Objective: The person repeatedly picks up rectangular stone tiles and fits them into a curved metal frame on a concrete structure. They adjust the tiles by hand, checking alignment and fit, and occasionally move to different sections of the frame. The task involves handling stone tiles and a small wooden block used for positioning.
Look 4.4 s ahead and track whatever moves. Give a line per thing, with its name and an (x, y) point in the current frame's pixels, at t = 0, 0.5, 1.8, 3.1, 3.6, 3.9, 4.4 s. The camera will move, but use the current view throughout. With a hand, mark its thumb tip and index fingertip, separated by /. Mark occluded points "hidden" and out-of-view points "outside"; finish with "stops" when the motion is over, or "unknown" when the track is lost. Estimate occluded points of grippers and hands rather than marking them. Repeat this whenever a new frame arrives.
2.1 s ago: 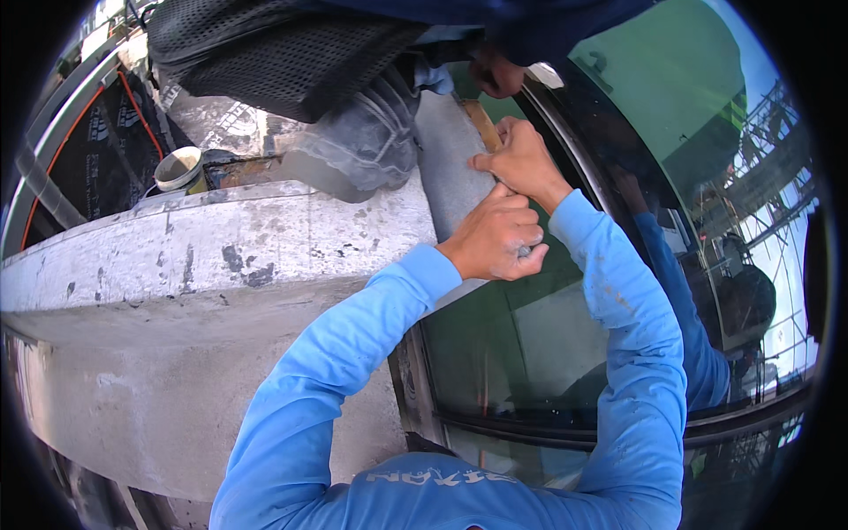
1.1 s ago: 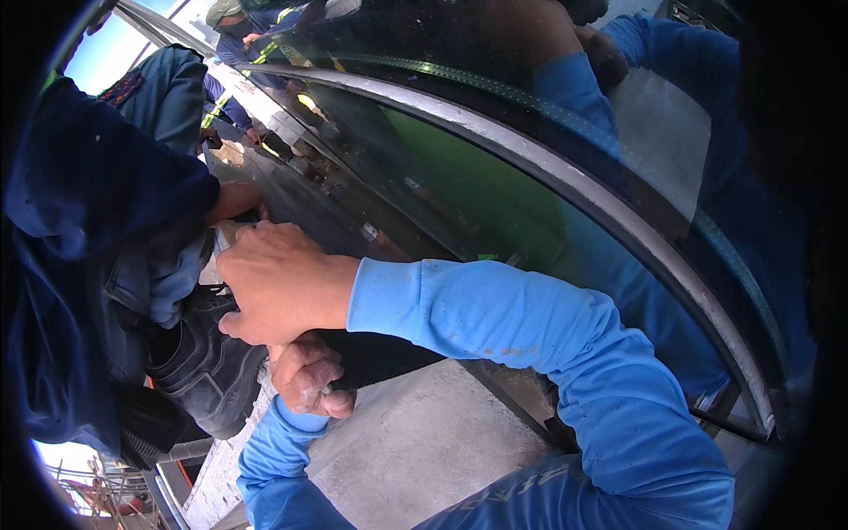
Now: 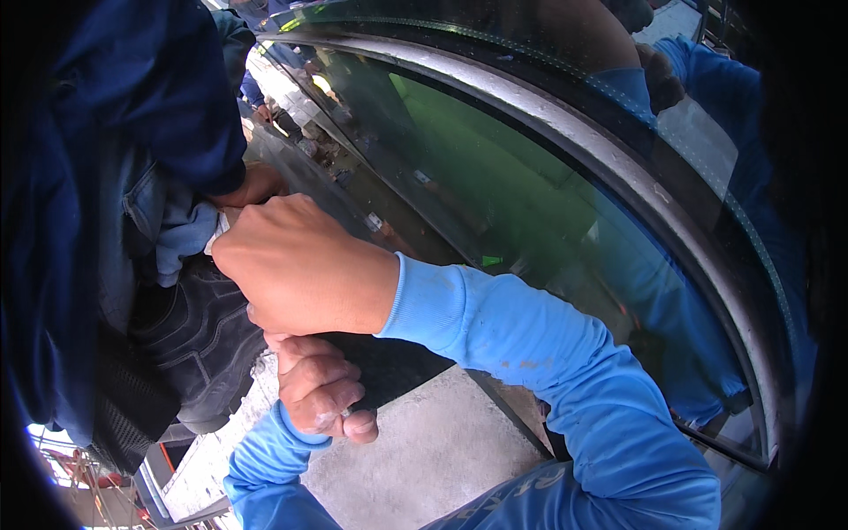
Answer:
folded brown cardboard piece with blue print: hidden (250, 233) hidden hidden (271, 222) (274, 215) hidden
large grey stone tile: (384, 363) (275, 308) (341, 254) (354, 265) (355, 252) (349, 260) (365, 398)
left hand: (370, 406)/(352, 389) (407, 372)/(376, 361) (357, 410)/(344, 385) (306, 460)/(333, 387) (293, 475)/(326, 401) (298, 471)/(333, 403) (337, 411)/(345, 389)
right hand: (261, 291)/(256, 269) (272, 268)/(239, 217) (234, 280)/(234, 277) (239, 299)/(229, 277) (230, 301)/(219, 271) (227, 289)/(226, 265) (230, 280)/(233, 277)

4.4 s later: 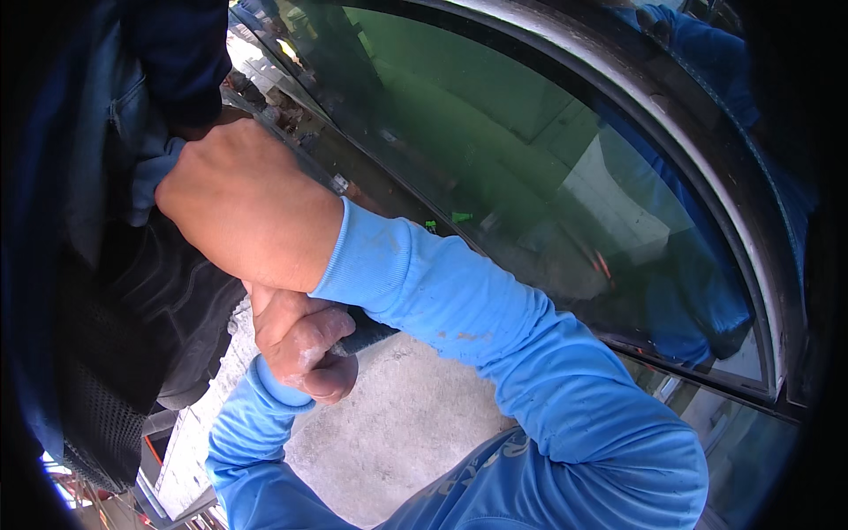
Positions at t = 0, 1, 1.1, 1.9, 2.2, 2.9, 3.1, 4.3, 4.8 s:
large grey stone tile: (364, 331) (336, 199) (335, 200) (341, 204) (274, 267) (398, 292) (372, 253) (397, 170) (397, 141)
left hand: (334, 346)/(341, 321) (348, 357)/(336, 327) (352, 354)/(339, 327) (369, 344)/(353, 325) (398, 320)/(370, 309) (408, 260)/(380, 245) (341, 343)/(302, 339) (191, 415)/(184, 413) (192, 419)/(190, 418)
right hand: (205, 208)/(208, 205) (211, 214)/(213, 213) (213, 214)/(215, 212) (221, 214)/(226, 215) (244, 206)/(243, 201) (267, 149)/(258, 127) (266, 137)/(255, 111) (299, 116)/(291, 104) (318, 103)/(320, 94)

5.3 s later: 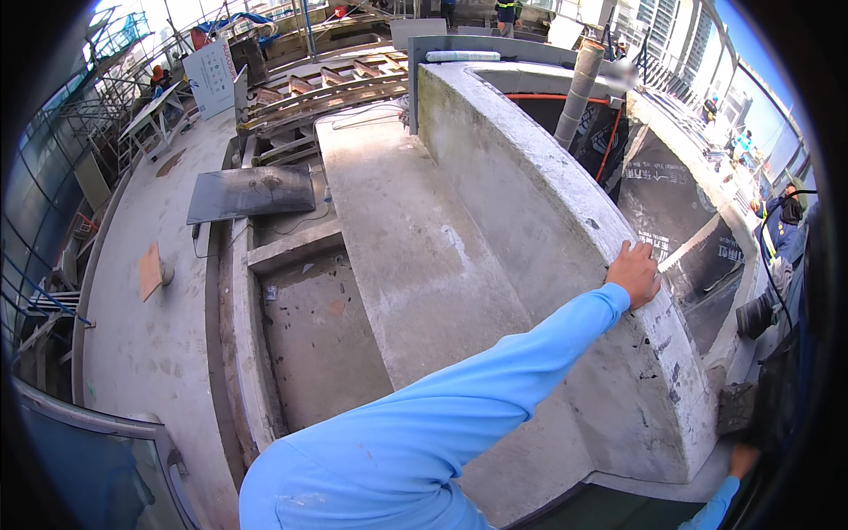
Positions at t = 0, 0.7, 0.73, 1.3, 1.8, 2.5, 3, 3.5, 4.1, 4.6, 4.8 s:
large grey stone tile: (709, 480) (696, 471) (695, 469) (693, 468) (696, 473) (687, 464) (693, 468) (692, 463) (692, 462) (693, 461) (696, 467)
left hand: (657, 280)/(646, 271) (648, 275)/(637, 264) (646, 274)/(635, 263) (643, 272)/(630, 262) (645, 274)/(632, 263) (638, 271)/(625, 259) (645, 274)/(633, 262) (641, 271)/(627, 260) (643, 271)/(629, 261) (655, 281)/(641, 270) (645, 273)/(631, 262)
right hand: (745, 441)/(747, 444) (731, 438)/(736, 434) (731, 436)/(735, 432) (729, 432)/(736, 425) (731, 434)/(737, 428) (727, 419)/(735, 415) (730, 427)/(738, 420) (728, 423)/(736, 418) (727, 425)/(736, 417) (736, 441)/(744, 434) (731, 429)/(737, 424)

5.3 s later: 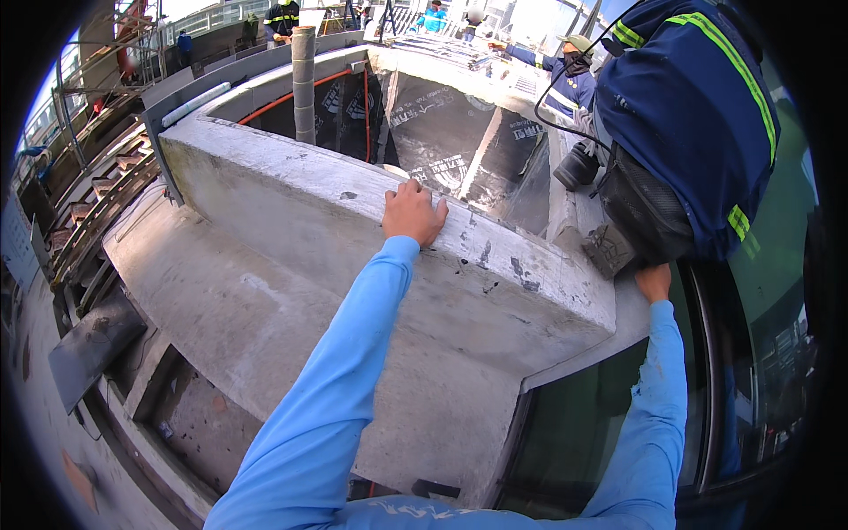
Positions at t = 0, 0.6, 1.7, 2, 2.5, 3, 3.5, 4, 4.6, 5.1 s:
folded brown cardboard piece with blue print: hidden hidden (672, 324) (690, 331) (692, 336) (678, 349) (686, 327) (679, 315) (654, 271) (660, 270)
large grey stone tile: (631, 318) (620, 321) (613, 366) (613, 366) (613, 366) (613, 366) (613, 366) (613, 366) (626, 329) (626, 328)
left hand: (444, 203)/(425, 201) (433, 199)/(417, 196) (679, 316)/(669, 282) (682, 335)/(688, 327) (699, 335)/(694, 313) (693, 339)/(679, 334) (695, 314)/(684, 318) (669, 314)/(673, 289) (630, 333)/(646, 317) (634, 340)/(650, 323)
right hand: (642, 267)/(646, 254) (642, 256)/(648, 254) (690, 333)/(682, 329) (702, 328)/(690, 331) (700, 336)/(698, 326) (700, 328)/(691, 327) (701, 328)/(692, 320) (689, 321)/(687, 319) (652, 280)/(653, 283) (654, 272)/(653, 275)

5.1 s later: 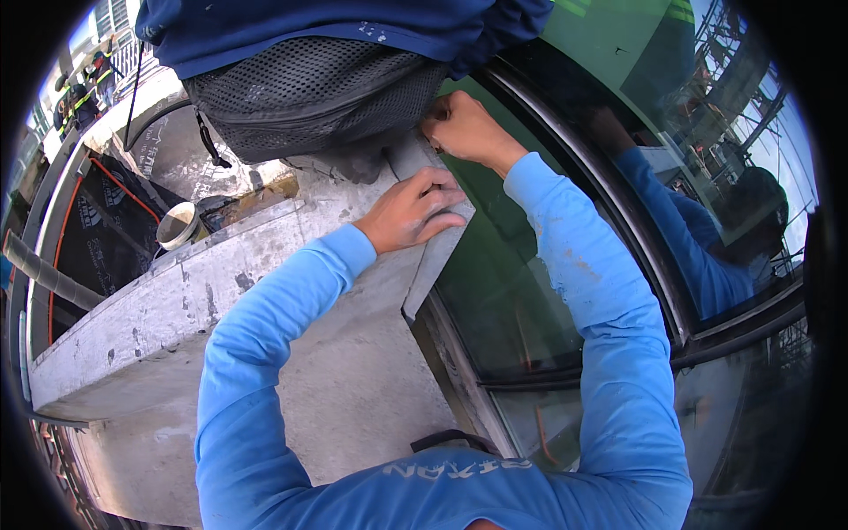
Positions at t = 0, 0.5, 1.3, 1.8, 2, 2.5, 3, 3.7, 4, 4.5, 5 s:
large grey stone tile: (437, 219) (441, 224) (442, 252) (426, 232) (427, 230) (425, 230) (425, 234) (421, 235) (420, 234) (419, 241) (420, 249)
left hand: (457, 227)/(459, 197) (457, 223)/(459, 196) (474, 221)/(459, 205) (452, 229)/(431, 218) (466, 232)/(438, 222) (470, 243)/(446, 224) (456, 231)/(436, 221) (459, 232)/(426, 219) (458, 230)/(428, 220) (449, 231)/(426, 223) (436, 239)/(425, 232)
right hand: (425, 125)/(433, 124) (417, 123)/(423, 116) (410, 123)/(415, 112) (386, 114)/(385, 113) (386, 110)/(382, 111) (383, 113)/(381, 114) (384, 118)/(380, 117) (376, 119)/(374, 116) (377, 119)/(375, 118) (374, 123)/(370, 121) (378, 137)/(374, 135)

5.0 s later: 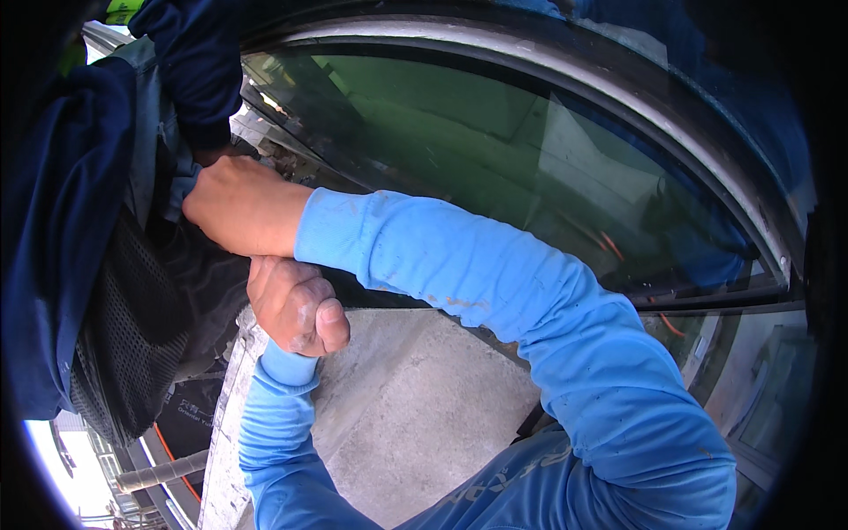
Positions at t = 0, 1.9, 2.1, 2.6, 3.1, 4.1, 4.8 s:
folded brown cardboard piece with blue print: hidden hidden hidden hidden hidden (219, 168) (321, 105)
large grey stone tile: (351, 291) (334, 294) (355, 286) (367, 319) (324, 257) (319, 184) (330, 221)
left hand: (334, 292)/(321, 290) (315, 301)/(302, 297) (334, 290)/(322, 289) (369, 262)/(346, 267) (348, 295)/(332, 292) (195, 348)/(205, 346) (260, 335)/(270, 328)
right hand: (215, 217)/(216, 215) (196, 217)/(196, 217) (215, 220)/(213, 214) (245, 210)/(245, 187) (230, 226)/(231, 206) (164, 220)/(158, 197) (305, 94)/(311, 99)

